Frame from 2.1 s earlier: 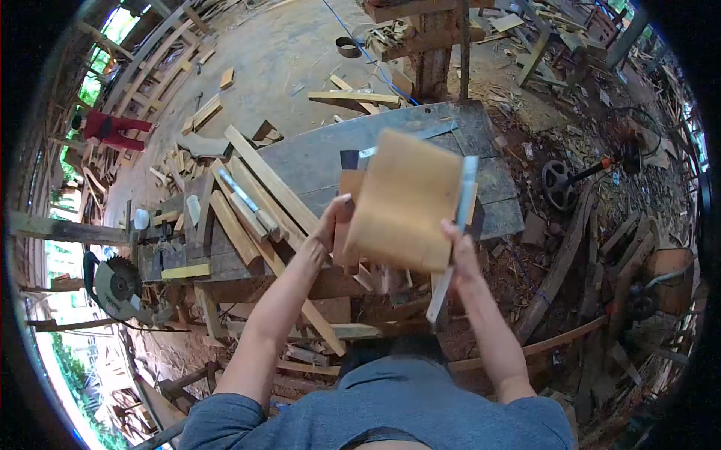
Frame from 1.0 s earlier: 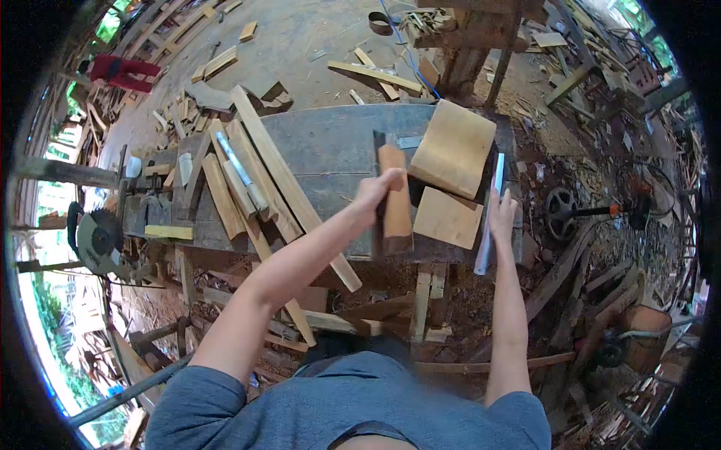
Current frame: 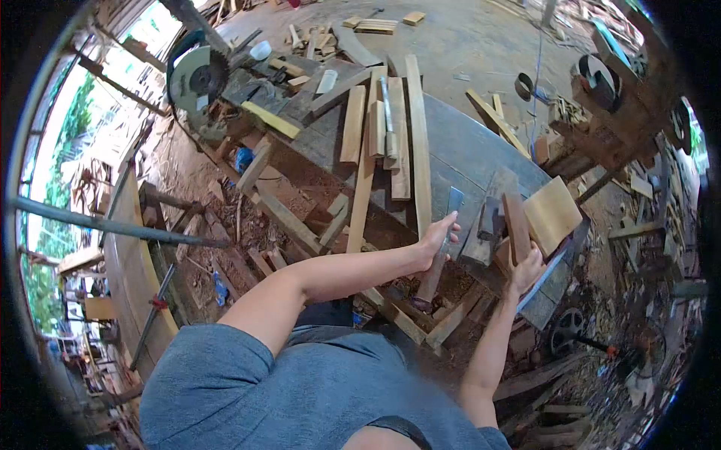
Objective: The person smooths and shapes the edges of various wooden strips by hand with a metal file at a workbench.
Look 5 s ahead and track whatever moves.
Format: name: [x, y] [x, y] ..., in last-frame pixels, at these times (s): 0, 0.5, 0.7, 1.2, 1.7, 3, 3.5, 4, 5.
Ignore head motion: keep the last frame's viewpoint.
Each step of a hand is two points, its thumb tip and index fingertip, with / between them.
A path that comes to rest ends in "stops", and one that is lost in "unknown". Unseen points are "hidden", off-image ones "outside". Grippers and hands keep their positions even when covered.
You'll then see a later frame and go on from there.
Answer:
wide chisel with wooden handle: [443, 242] [430, 213] [445, 202] [453, 204] stops
long curved wooden strip: [420, 152] [420, 152] [420, 152] [420, 124] [411, 130] [421, 158] stops
long curved wooden strip: [364, 180] [364, 180] [364, 180] [364, 180] [364, 180] [396, 160] [381, 168] [379, 176] [399, 179]
gray-brown wooden strip: [340, 93] [340, 93] [340, 93] [340, 93] [332, 95] [306, 106] stops
left hand: [454, 211]/[457, 229] [433, 199]/[439, 209] [402, 185]/[402, 178] [339, 130]/[334, 123] [319, 119]/[310, 100] [341, 180]/[342, 174] [345, 187]/[346, 181] [357, 241]/[358, 233] [401, 242]/[398, 259]
right hand: [534, 247]/[533, 240] [426, 227]/[437, 210] [438, 213]/[451, 200] [414, 161]/[434, 154] [385, 166]/[405, 155] [391, 207]/[407, 185] [373, 202]/[390, 186] [416, 303]/[430, 294] [432, 348]/[442, 345]

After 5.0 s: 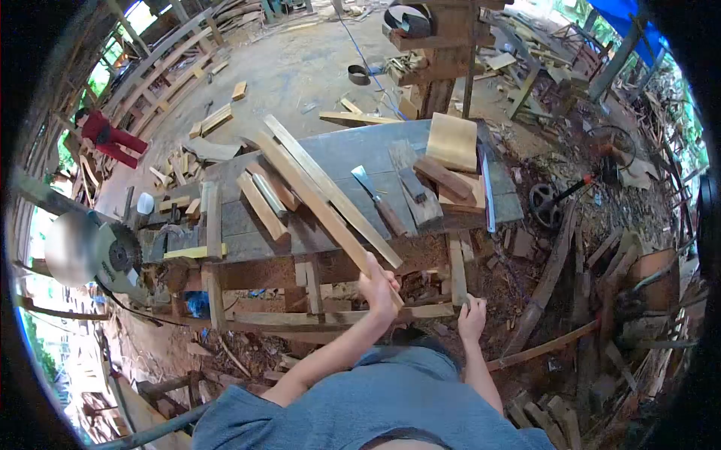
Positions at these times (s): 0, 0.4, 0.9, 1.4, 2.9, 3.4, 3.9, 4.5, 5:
long curved wooden strip: [327, 216] [353, 178] [365, 186] stops
long metal file: [288, 179] [288, 179] [288, 179] [288, 179] [288, 179] [288, 179] [288, 179] [288, 179] [282, 193]
short thick wooden strip: [261, 206] [261, 206] [261, 206] [261, 206] [260, 202] [247, 217] [232, 230] stops
small pale wooden block: [269, 196] [269, 196] [269, 196] [269, 196] [269, 196] [257, 192] [297, 184] [384, 178] [384, 178]
left hand: [368, 253]/[378, 267] [392, 238]/[397, 250] [417, 275]/[405, 271] [325, 300]/[321, 297] [283, 223]/[258, 221] [245, 240]/[253, 233] [235, 243]/[242, 250] [235, 245]/[218, 232] [242, 231]/[232, 217]
right hand: [463, 305]/[468, 296] [448, 314]/[451, 304] [451, 315]/[454, 304] [437, 308]/[434, 298] [315, 289]/[314, 282] [268, 218]/[271, 202] [294, 205]/[305, 200] [311, 202]/[315, 177] [289, 218]/[295, 201]

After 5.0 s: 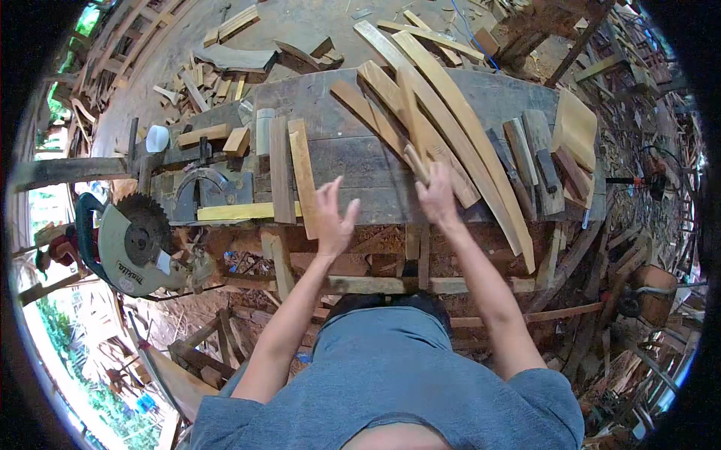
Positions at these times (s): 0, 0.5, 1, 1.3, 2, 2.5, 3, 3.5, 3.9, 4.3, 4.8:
medium curved wooden strip: [426, 132] [426, 132] [426, 132] [426, 132] [426, 132] [426, 132] [424, 130] [420, 125] [414, 133] [366, 148] [346, 151]
long metal file: [398, 141] [350, 163] [333, 155] [298, 153] [271, 149] [347, 163] [387, 168] [416, 172] [402, 174] [343, 184] [421, 170]
thin orange-brown wooden slat: [370, 118] [370, 118] [370, 118] [370, 118] [330, 138] [313, 158] stops
flat tan wooden slat: [413, 116] [357, 160] [367, 151] [336, 169] [330, 175] stops
left hand: [351, 200]/[333, 177] [349, 188]/[351, 188] [343, 192]/[345, 194] [320, 199]/[320, 200] [310, 223]/[308, 215] [355, 244]/[345, 221] unknown
right hand: [416, 183]/[426, 160] [378, 223]/[378, 189] [378, 215]/[386, 178] [360, 219]/[364, 187] [337, 186]/[350, 172] [352, 217]/[352, 219] [466, 211]/[470, 206] [451, 196]/[467, 176] [432, 206]/[450, 193] [371, 225]/[391, 209] [456, 212]/[461, 210]

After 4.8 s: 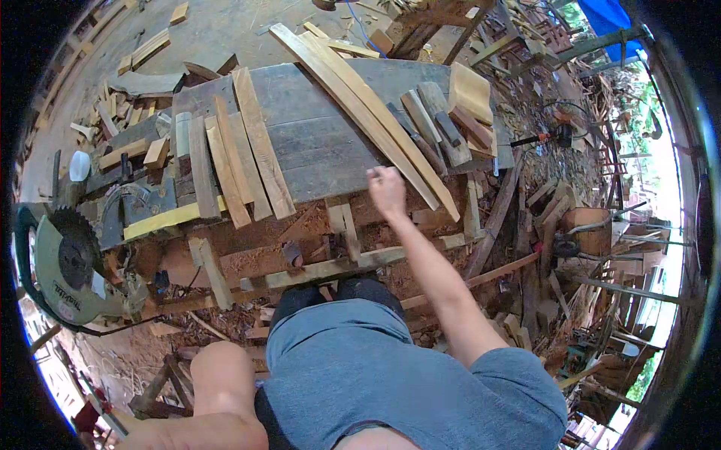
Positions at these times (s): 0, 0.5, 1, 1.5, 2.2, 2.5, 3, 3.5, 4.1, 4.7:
wide chisel with wooden handle: [417, 136] [417, 136] [500, 128] [495, 123] hidden hidden hidden hidden hidden hidden
long curved wooden strip: [360, 112] [360, 112] [356, 124] [385, 119] [390, 107] stops
long curved wooden strip: [389, 119] [389, 119] [388, 136] [407, 127] [410, 114] stops
medium curved wooden strip: [261, 142] [261, 142] [261, 142] [261, 142] [261, 142] [261, 142] [280, 147] [329, 196] [325, 196] [334, 203]
long metal file: [337, 146] [397, 131] [493, 124] [488, 127] [425, 164] [367, 167] [362, 168] [305, 160] [300, 165] [299, 200]
right hand: [371, 172]/[375, 171] [422, 160]/[429, 153] [499, 157]/[503, 154] [495, 154]/[498, 153] [433, 174]/[427, 159] [395, 201]/[391, 177] [390, 195]/[381, 180] [350, 182]/[331, 168] [350, 194]/[325, 174] [357, 217]/[332, 197]

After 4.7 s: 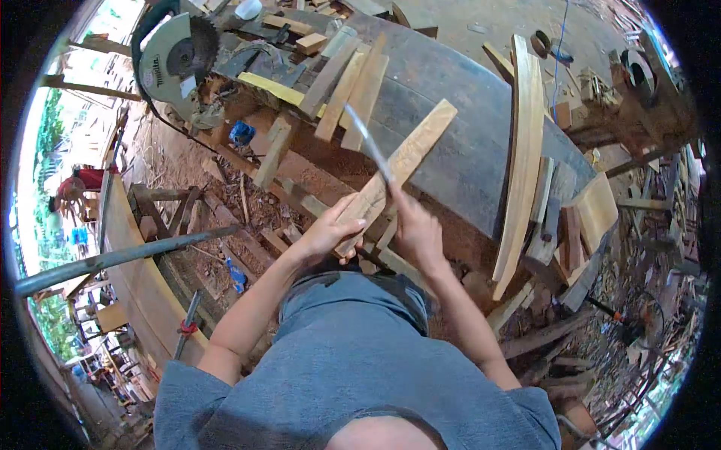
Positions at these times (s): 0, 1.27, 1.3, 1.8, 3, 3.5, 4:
medium curved wooden strip: [394, 174] [393, 159] [393, 159] [396, 154] [392, 168] [395, 173] [407, 163]
long metal file: [372, 150] [407, 122] [408, 120] [429, 107] [425, 115] [371, 147] [393, 157]
left hand: [364, 222]/[362, 195] [351, 206]/[352, 185] [351, 206]/[352, 186] [351, 200]/[352, 183] [342, 188]/[363, 195] [346, 192]/[372, 210] [364, 183]/[388, 205]
right hand: [405, 207]/[399, 171] [425, 176]/[421, 143] [429, 171]/[426, 141] [435, 151]/[434, 125] [437, 167]/[439, 138] [394, 224]/[391, 185] [410, 213]/[410, 175]

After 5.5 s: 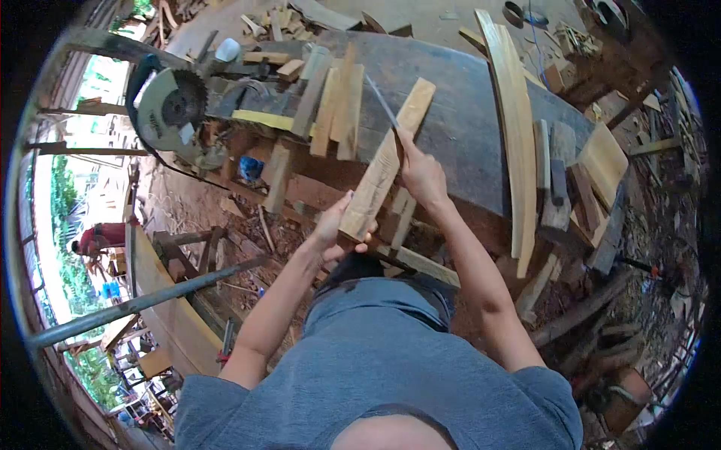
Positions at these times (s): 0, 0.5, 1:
medium curved wooden strip: [386, 159] [381, 161] [370, 168]
long metal file: [386, 112] [381, 116] [366, 134]
left hand: [348, 190]/[375, 206] [340, 193]/[367, 210] [331, 196]/[361, 201]
right hand: [407, 167]/[398, 139] [403, 164]/[394, 141] [401, 182]/[389, 154]

